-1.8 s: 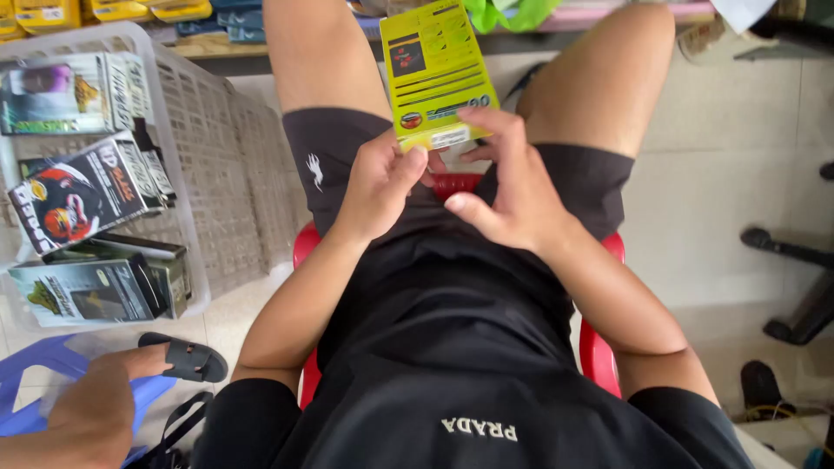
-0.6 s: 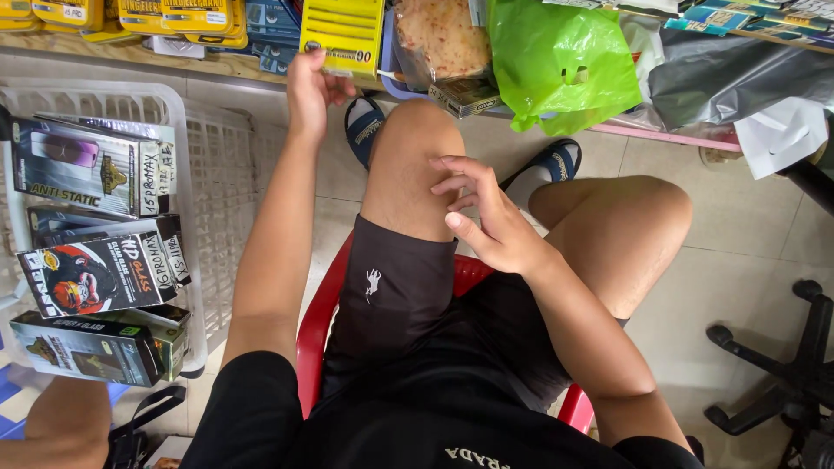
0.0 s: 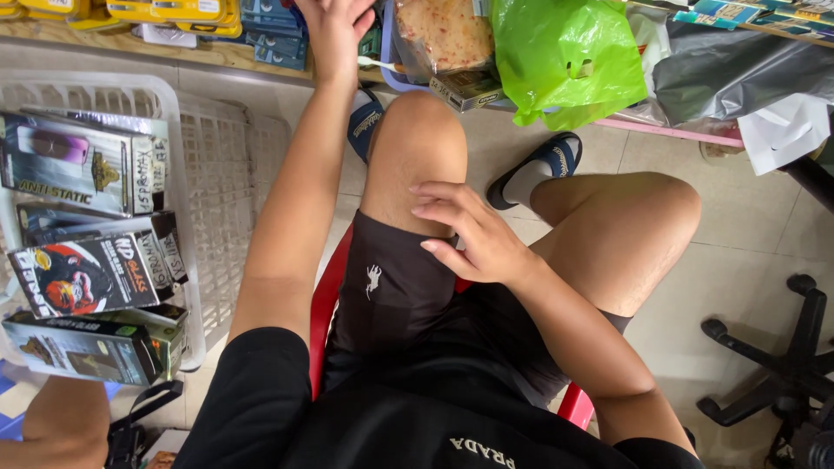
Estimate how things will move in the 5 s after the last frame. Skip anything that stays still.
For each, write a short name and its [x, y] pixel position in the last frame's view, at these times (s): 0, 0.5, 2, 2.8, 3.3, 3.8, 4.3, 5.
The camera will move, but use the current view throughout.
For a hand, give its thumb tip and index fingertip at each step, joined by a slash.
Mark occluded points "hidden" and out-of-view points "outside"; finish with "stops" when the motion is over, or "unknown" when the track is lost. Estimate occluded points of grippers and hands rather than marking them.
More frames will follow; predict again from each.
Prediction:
black HD Glass box: [89, 275] [89, 275] [479, 459] outside outside outside outside [444, 401]
left hand: outside [263, 234]/[238, 197] outside outside outside outside outside [397, 453]/[363, 429]
right hand: [425, 243]/[421, 210] [380, 347]/[354, 320] outside outside outside [709, 465]/[690, 440] outside/[618, 444] [641, 462]/[665, 449]

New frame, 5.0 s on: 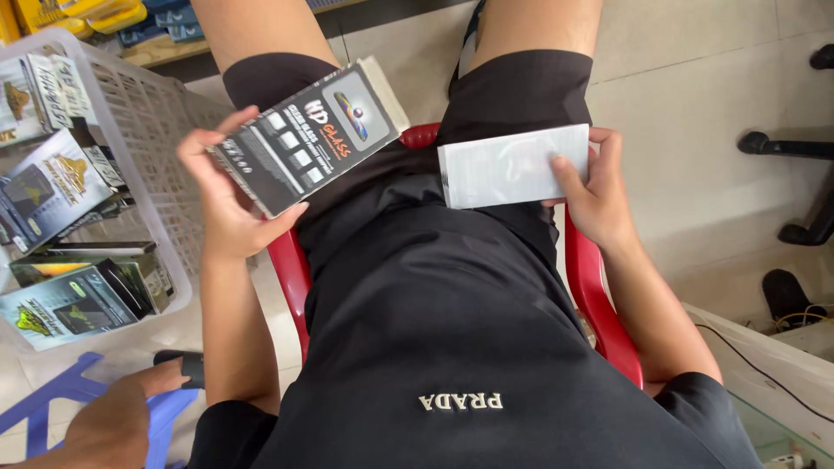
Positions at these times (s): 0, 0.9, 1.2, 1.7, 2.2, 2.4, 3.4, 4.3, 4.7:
black HD Glass box: [310, 137] [329, 178] [302, 164] stops
white protective sleeve: [513, 164] [567, 138] [468, 111] [446, 147] [469, 184] [475, 173] [509, 144] [514, 133] [471, 154]
HD Glass protector with orange gorilla print: hidden hidden hidden hidden hidden [517, 162] [541, 126] [542, 111] [511, 114]
left hand: [299, 206]/[218, 141] [358, 209]/[326, 135] [450, 232]/[442, 76] [465, 214]/[503, 118] [490, 241]/[518, 169] [485, 233]/[522, 161] [503, 206]/[532, 118] [499, 201]/[530, 122] [476, 197]/[524, 151]
right hand: [557, 157]/[576, 138] [633, 125]/[630, 126] [549, 150]/[567, 123] [519, 140]/[547, 75] [487, 185]/[506, 162] [517, 155]/[545, 136] [587, 159]/[589, 144] unknown

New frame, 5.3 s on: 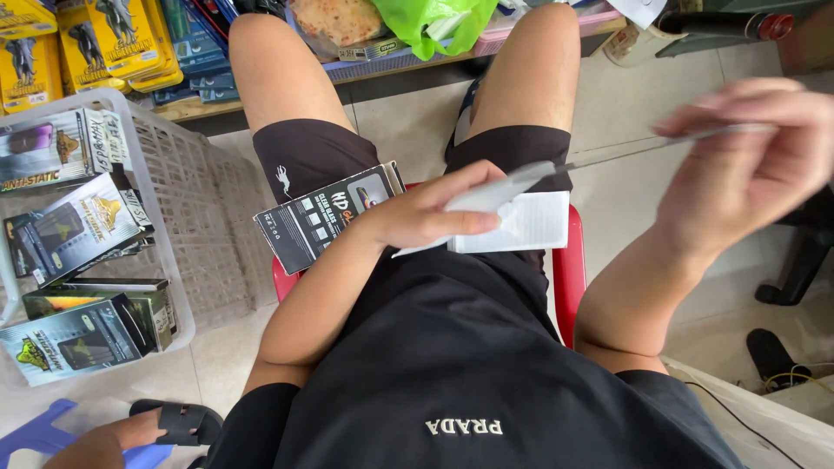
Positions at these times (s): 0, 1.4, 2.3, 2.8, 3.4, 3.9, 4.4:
white protective sleeve: [476, 205] [378, 136] [439, 244] [461, 149] [481, 188] [475, 193] [472, 169]
HD Glass protector with orange gorilla print: [658, 145] [427, 106] [459, 152] [501, 184] [593, 169] [635, 141] [572, 131]
left hand: [493, 225]/[517, 194] [352, 90]/[472, 86] [409, 119]/[493, 138] [450, 160]/[518, 198] [485, 181]/[488, 161] [487, 186]/[476, 142] [480, 165]/[471, 113]
right hand: [748, 119]/[727, 115] [410, 285]/[377, 218] [512, 193]/[442, 116] [600, 129]/[534, 41] [645, 148]/[673, 119] [719, 129]/[797, 92] [612, 118]/[671, 98]

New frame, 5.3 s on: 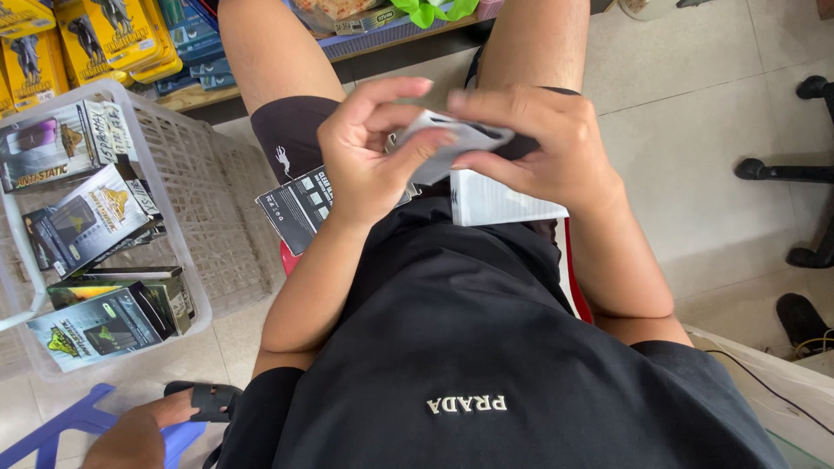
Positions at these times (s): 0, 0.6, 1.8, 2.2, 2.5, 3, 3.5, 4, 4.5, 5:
black HD Glass box: [302, 206] [330, 196] [353, 203] [359, 207] [363, 207] [377, 208] [377, 217] [360, 209] [358, 205] [299, 219]
white protective sleeve: [443, 143] [515, 147] [497, 182] [480, 199] [486, 198] [456, 200] [414, 229] hidden hidden hidden
HD Glass protector with orange gorilla print: [480, 133] [513, 148] hidden hidden hidden hidden hidden hidden hidden hidden
left hand: [448, 138]/[422, 83] [391, 222]/[388, 156] [402, 211]/[358, 168] [413, 219]/[374, 170] [420, 223]/[389, 172] [430, 226]/[410, 170] [392, 242]/[372, 173] [414, 206]/[399, 144] [407, 190]/[389, 136] [424, 195]/[417, 149]
right hand: [459, 157]/[460, 101] [556, 146]/[573, 132] [541, 186]/[568, 167] [522, 199]/[546, 182] [524, 198]/[546, 175] [527, 181]/[513, 155] [548, 182]/[573, 114] [546, 191]/[567, 129] [545, 189]/[563, 158] [564, 176]/[572, 140]

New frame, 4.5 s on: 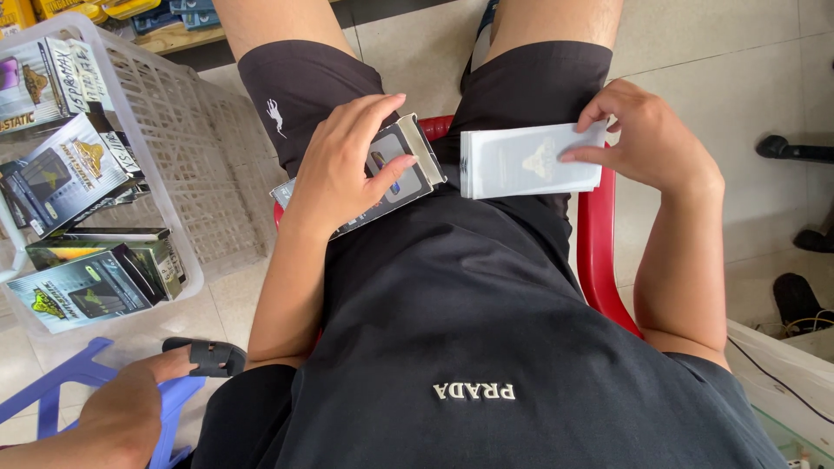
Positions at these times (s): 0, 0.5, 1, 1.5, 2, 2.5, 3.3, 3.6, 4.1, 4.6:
black HD Glass box: [362, 180] [347, 194] stops
white protective sleeve: [534, 159] [546, 156] [526, 177] [462, 176] [441, 84] [458, 186] [480, 188] [440, 135] [446, 171] [426, 202]
black Super Glass protector with gold gorilla print: hidden hidden hidden hidden [362, 151] [443, 151] [561, 151] [690, 98] [516, 144] [423, 49]
left hand: [415, 161]/[398, 98] [435, 168]/[429, 114] [490, 192]/[515, 98] [457, 211]/[528, 163] [494, 218]/outside [501, 245]/[522, 152] [496, 232]/[536, 184] [463, 145]/[506, 126] [454, 172]/[537, 141] [340, 55]/[455, 40]
right hand: [566, 162]/[588, 129] [587, 149]/[601, 108] [567, 161]/[599, 108] [532, 131]/[553, 105] [544, 36]/[537, 23] [485, 180]/[499, 151] [590, 144]/[613, 114] [784, 101]/[778, 90] [582, 61]/[579, 55] [430, 233]/[396, 162]

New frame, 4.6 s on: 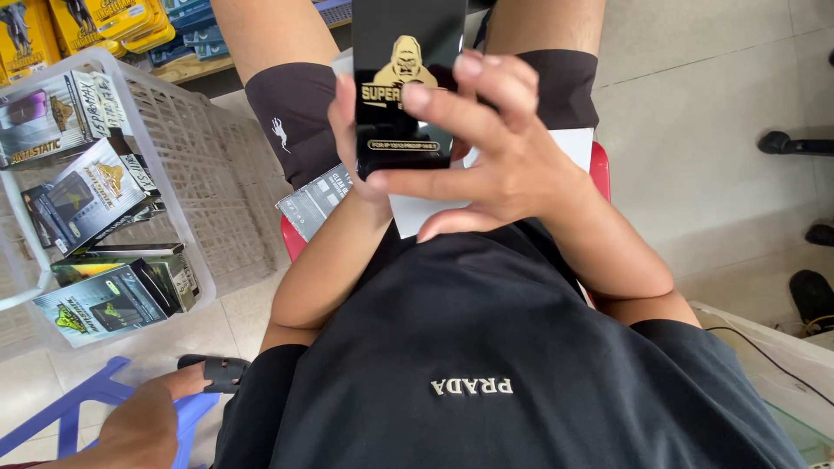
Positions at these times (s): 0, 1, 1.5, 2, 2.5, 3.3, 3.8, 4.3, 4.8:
white protective sleeve: [420, 208] [433, 190] [438, 218] [436, 227] [481, 182] [467, 119] [472, 124] stops
black Super Glass protector with gold gorilla print: [407, 68] [425, 64] [466, 91] [489, 112] [613, 73] [646, 60] [620, 53] [604, 60] [610, 51]
left hand: [333, 78]/[436, 59] [369, 71]/[449, 75] [409, 79]/[488, 126] [437, 110]/[506, 130] [486, 149]/[525, 130] [471, 123]/[455, 76] [469, 118]/[453, 63] stops
right hand: [422, 236]/[386, 171] [457, 162]/[400, 79] [531, 86]/[468, 7] [611, 41]/[532, 10] [683, 43]/outside [713, 69]/[767, 26] [667, 58]/outside [655, 56]/outside [656, 47]/outside

